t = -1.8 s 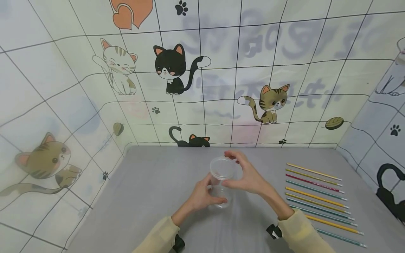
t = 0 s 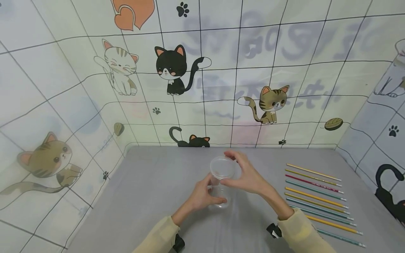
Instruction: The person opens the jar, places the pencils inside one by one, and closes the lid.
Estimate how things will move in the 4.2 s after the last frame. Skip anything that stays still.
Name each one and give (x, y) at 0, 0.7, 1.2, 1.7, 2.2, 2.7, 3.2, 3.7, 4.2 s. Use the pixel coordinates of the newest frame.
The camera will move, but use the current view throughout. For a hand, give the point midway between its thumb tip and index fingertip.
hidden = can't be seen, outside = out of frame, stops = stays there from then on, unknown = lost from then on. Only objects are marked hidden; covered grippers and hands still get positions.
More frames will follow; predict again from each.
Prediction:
clear plastic jar lid: (223, 167) (223, 167) (223, 167) (223, 167) (229, 163) (244, 156) (248, 161) (248, 172) (248, 180)
right hand: (225, 167) (226, 165) (224, 167) (225, 166) (231, 161) (245, 155) (250, 160) (249, 170) (250, 179)

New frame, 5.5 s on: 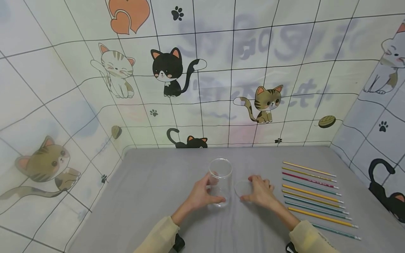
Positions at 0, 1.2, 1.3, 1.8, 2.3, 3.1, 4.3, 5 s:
right hand: (247, 190) (257, 183) (259, 184) (275, 193) (286, 201) (295, 208) (294, 212) (295, 212)

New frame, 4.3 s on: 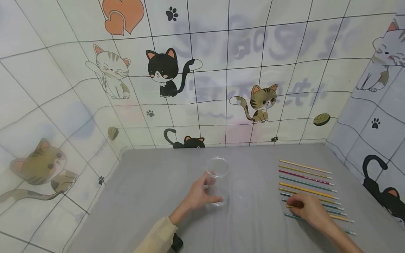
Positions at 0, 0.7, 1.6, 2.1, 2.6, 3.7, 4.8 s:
teal pencil: (320, 224) (320, 224) (320, 224) (319, 224) (321, 226) (294, 182) (241, 144)
right hand: (291, 209) (291, 210) (293, 216) (292, 216) (293, 217) (273, 162) (230, 122)

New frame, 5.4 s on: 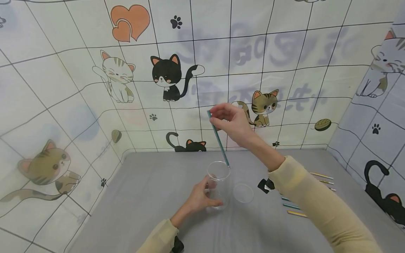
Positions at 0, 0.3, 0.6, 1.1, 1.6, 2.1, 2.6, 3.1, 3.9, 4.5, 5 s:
teal pencil: (219, 139) (217, 144) (219, 153) (221, 167) (218, 175) (220, 188) stops
right hand: (213, 117) (212, 123) (214, 134) (217, 149) (218, 158) (221, 157) (236, 154) (248, 159) (264, 171) (277, 178) (285, 185)

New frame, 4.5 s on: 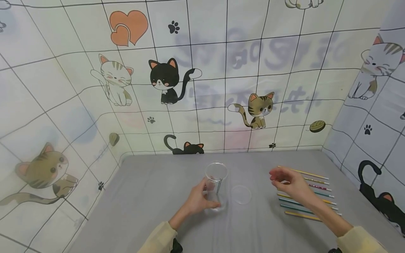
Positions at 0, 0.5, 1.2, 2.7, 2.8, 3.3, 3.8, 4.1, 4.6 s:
yellow pencil: (318, 219) (318, 219) (318, 219) (318, 219) (318, 219) (320, 219) (321, 217) (319, 209) (310, 198)
right hand: (273, 179) (281, 186) (291, 194) (294, 210) (294, 211) (294, 213) (295, 209) (293, 196) (283, 179)

